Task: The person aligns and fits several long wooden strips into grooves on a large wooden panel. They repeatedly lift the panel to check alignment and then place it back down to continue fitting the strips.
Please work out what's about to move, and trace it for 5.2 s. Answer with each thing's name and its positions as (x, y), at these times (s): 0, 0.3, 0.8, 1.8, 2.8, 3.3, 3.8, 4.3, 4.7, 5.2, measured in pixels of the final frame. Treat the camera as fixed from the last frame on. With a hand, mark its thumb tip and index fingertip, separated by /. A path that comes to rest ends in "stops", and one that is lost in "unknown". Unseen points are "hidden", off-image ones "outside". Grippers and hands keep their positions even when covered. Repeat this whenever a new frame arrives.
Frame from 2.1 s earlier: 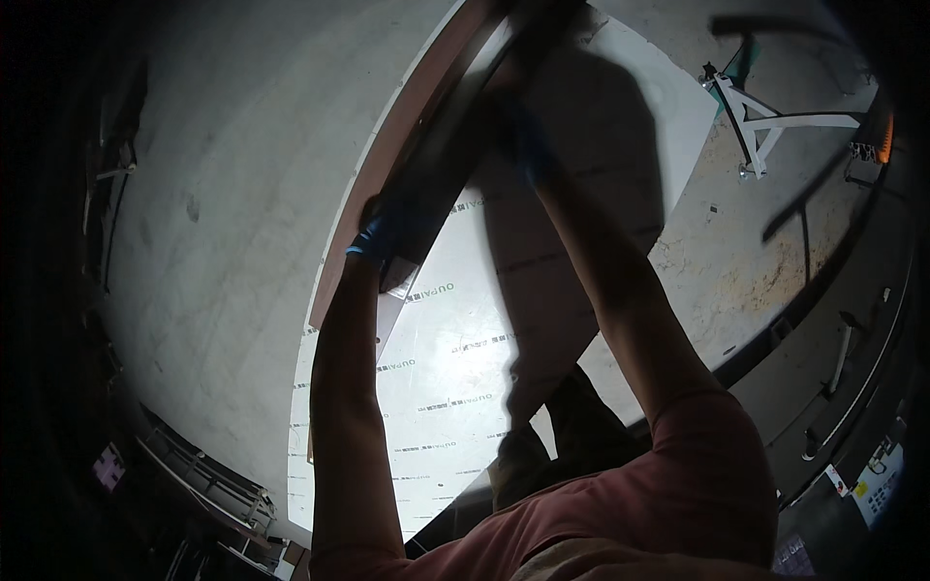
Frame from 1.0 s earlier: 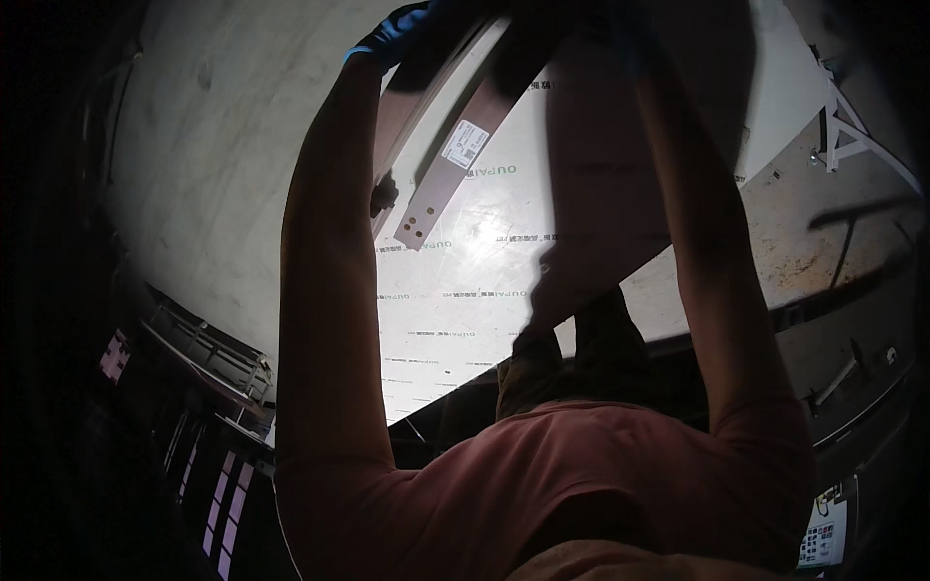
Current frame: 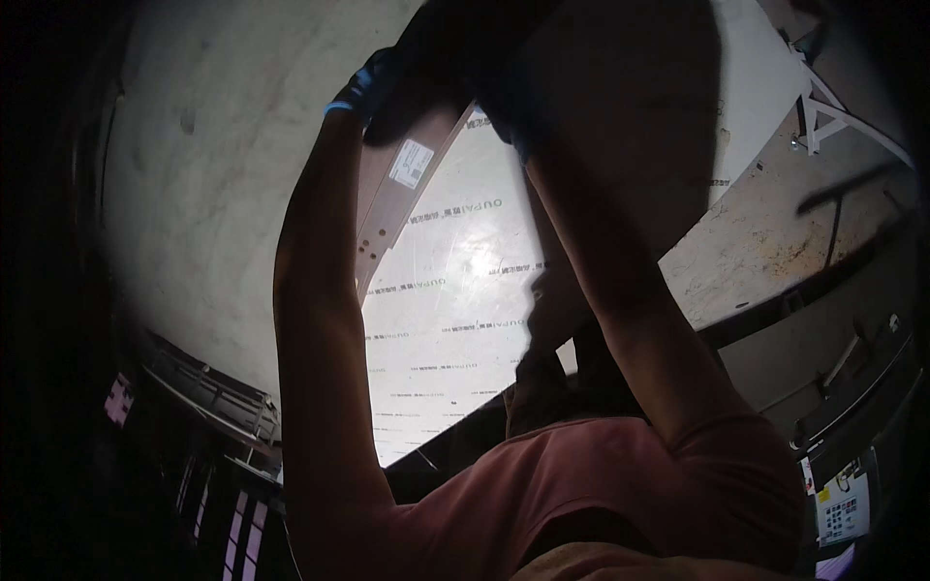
brown wooden strip with white label and drilled holes: (443, 94) (429, 97) (498, 94) stops
long brown wooden strip with edge label: hidden hidden hidden (742, 473) (682, 505) (665, 513) (659, 502) (667, 493) (670, 521) (670, 521)
long plain brown wooden strip: hidden hidden hidden hidden hidden (793, 499) (793, 499) (771, 463) (716, 515) (688, 525)
left hand: (388, 68)/(393, 72) (383, 66)/(395, 74) (357, 91)/(352, 74) (530, 326)/(530, 289) (679, 472)/(702, 478) (682, 492)/(688, 489) (670, 484)/(676, 482) (730, 443)/(748, 439) (670, 475)/(692, 470) (686, 485)/(698, 490)
right hand: (445, 90)/(449, 89) (430, 80)/(447, 60) (557, 227)/(567, 201) (690, 445)/(698, 453) (638, 504)/(637, 506) (626, 517)/(627, 519) (621, 502)/(620, 502) (623, 500)/(623, 503) (670, 498)/(677, 499) (671, 480)/(672, 480)

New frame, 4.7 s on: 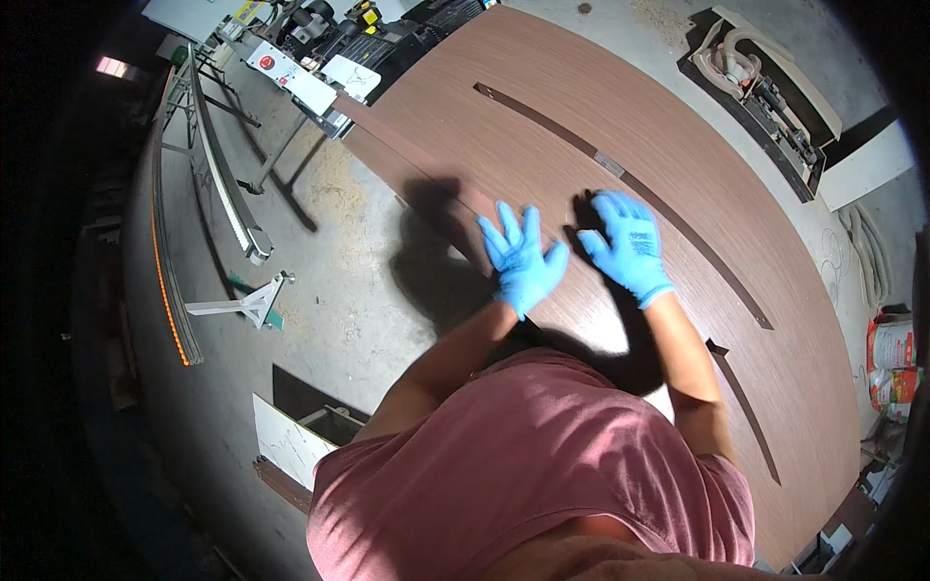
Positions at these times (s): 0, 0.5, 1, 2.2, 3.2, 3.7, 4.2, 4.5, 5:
long plain brown wooden strip: (450, 182) (527, 224) (596, 206) (656, 189) (651, 181) (642, 173) stops
left hand: (558, 251)/(526, 213) (511, 250)/(505, 213) (545, 198)/(549, 164) (637, 202)/(645, 158) (632, 191)/(630, 132) (445, 146)/(418, 140) (378, 235)/(362, 249) (432, 199)/(404, 203) (429, 202)/(412, 203)
right hand: (585, 234)/(597, 198) (550, 255)/(570, 234) (625, 231)/(628, 198) (687, 244)/(708, 213) (673, 226)/(700, 216) (679, 230)/(704, 218) (678, 228)/(704, 212) (680, 226)/(703, 211) (512, 206)/(523, 169)

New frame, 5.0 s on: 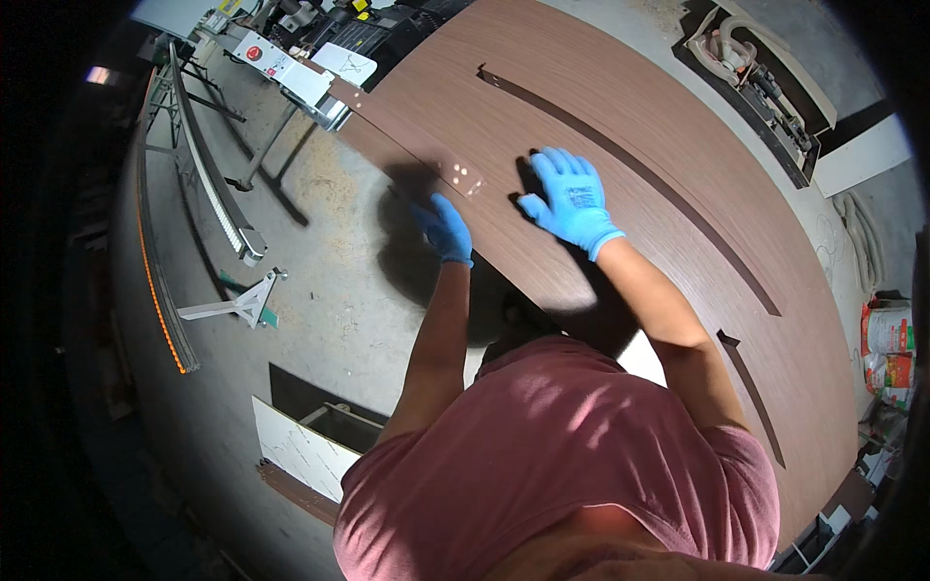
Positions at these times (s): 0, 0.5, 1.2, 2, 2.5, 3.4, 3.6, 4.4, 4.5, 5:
long brown wooden strip with drilled holes: (385, 121) (421, 139) (533, 201) (621, 176) (641, 174) (639, 166) (638, 164) (631, 157) (634, 157) (638, 150)
left hand: (434, 194)/(415, 195) (433, 195)/(413, 201) (497, 190)/(511, 164) (615, 181)/(619, 162) (642, 170)/(640, 165) (623, 185)/(614, 129) (589, 185)/(558, 134) (538, 210)/(502, 180) stops
right hand: (527, 198)/(538, 160) (517, 209)/(525, 190) (612, 258)/(629, 229) (719, 263)/(723, 260) (731, 272)/(737, 275) (685, 224)/(703, 188) (684, 220)/(701, 186) (683, 216)/(700, 184) (684, 216)/(701, 184) (692, 215)/(708, 183)

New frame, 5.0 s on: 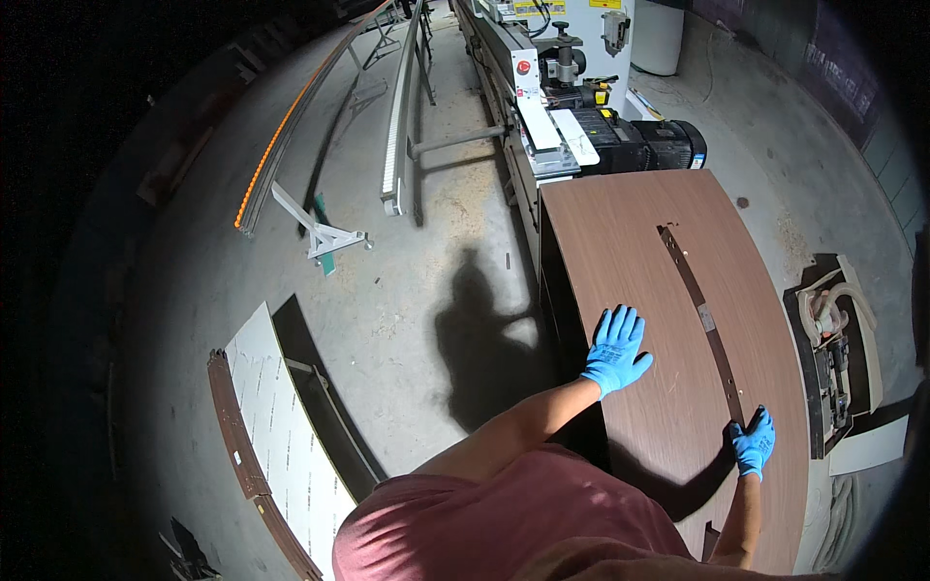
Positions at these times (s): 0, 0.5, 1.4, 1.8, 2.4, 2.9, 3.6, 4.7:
long brown wooden strip with drilled holes: (729, 356) (730, 352) (731, 352) (731, 353) (730, 339) (725, 335) (727, 340) (697, 317)
short brown wooden strip: (713, 540) (713, 540) (713, 540) (713, 540) hidden hidden hidden outside
right hand: (736, 426)/(762, 407) (737, 427)/(763, 407) (738, 425)/(764, 406) (737, 426)/(764, 407) (746, 420)/(773, 402) (747, 416)/(774, 397) (746, 423)/(774, 403) outside

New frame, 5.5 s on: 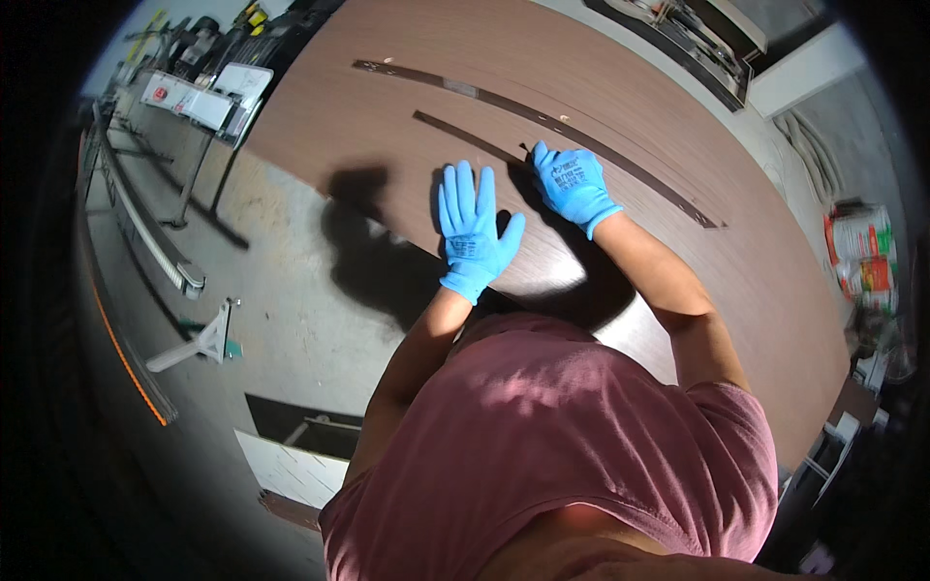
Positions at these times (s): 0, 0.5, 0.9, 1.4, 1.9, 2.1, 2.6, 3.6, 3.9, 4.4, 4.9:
long brown wooden strip with drilled holes: (552, 113) (552, 113) (552, 113) (552, 113) (505, 69) (500, 72) (497, 139) (275, 467) (277, 488) (302, 503) (326, 495)
short brown wooden strip: (516, 147) (449, 93) (451, 75) (468, 58) (467, 63) (463, 64) (432, 136) (227, 476) (235, 493) (261, 498) (305, 493)
left hand: (517, 218)/(485, 169) (498, 214)/(470, 185) (498, 200)/(475, 189) (492, 191)/(481, 192) (500, 191)/(484, 186) (503, 193)/(480, 182) (485, 214)/(438, 206) (305, 466)/(283, 452) (301, 487)/(288, 485) (293, 518)/(290, 512) (333, 518)/(331, 512)
right hand: (548, 173)/(547, 153) (463, 91)/(464, 87) (469, 82)/(464, 68) (483, 79)/(492, 34) (480, 89)/(491, 51) (478, 89)/(488, 59) (446, 149)/(444, 107) (240, 523)/(227, 502) (240, 538)/(233, 539) (237, 518)/(243, 519) (286, 508)/(295, 510)

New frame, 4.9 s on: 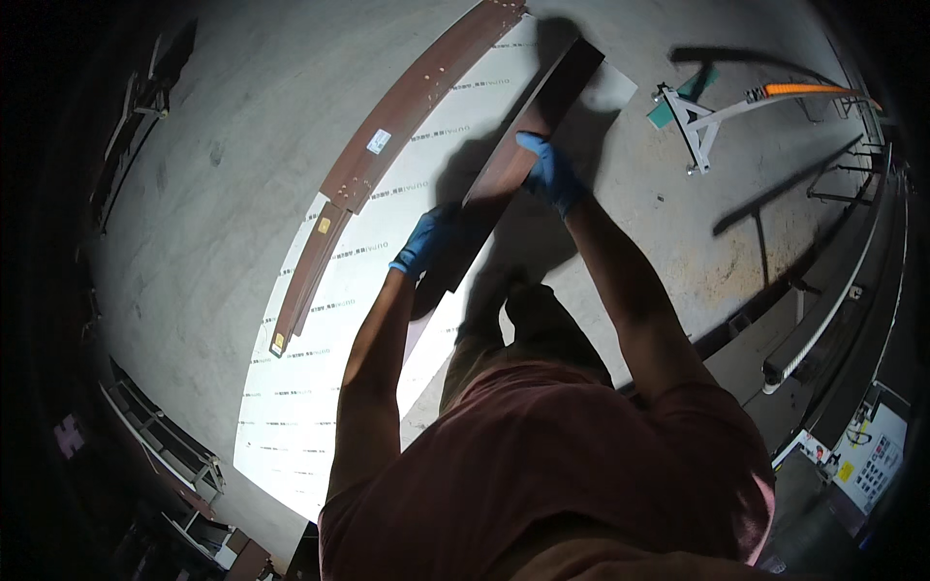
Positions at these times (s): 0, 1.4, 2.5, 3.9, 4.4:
long brown wooden strip with drilled holes: (487, 196) (459, 111) (454, 110) (416, 105) (416, 105)
short brown wooden strip: (509, 160) (481, 93) (477, 90) hidden hidden
narrow brown wooden strip with yellow sticker: (304, 276) (304, 276) (304, 276) (312, 279) (355, 238)
left hand: (466, 220)/(468, 206) (444, 146)/(421, 117) (441, 159)/(411, 138) (322, 271)/(314, 268) (385, 223)/(367, 209)
right hand: (525, 133)/(509, 138) (490, 85)/(483, 86) (503, 72)/(503, 80) (491, 110)/(501, 100) (405, 210)/(404, 194)

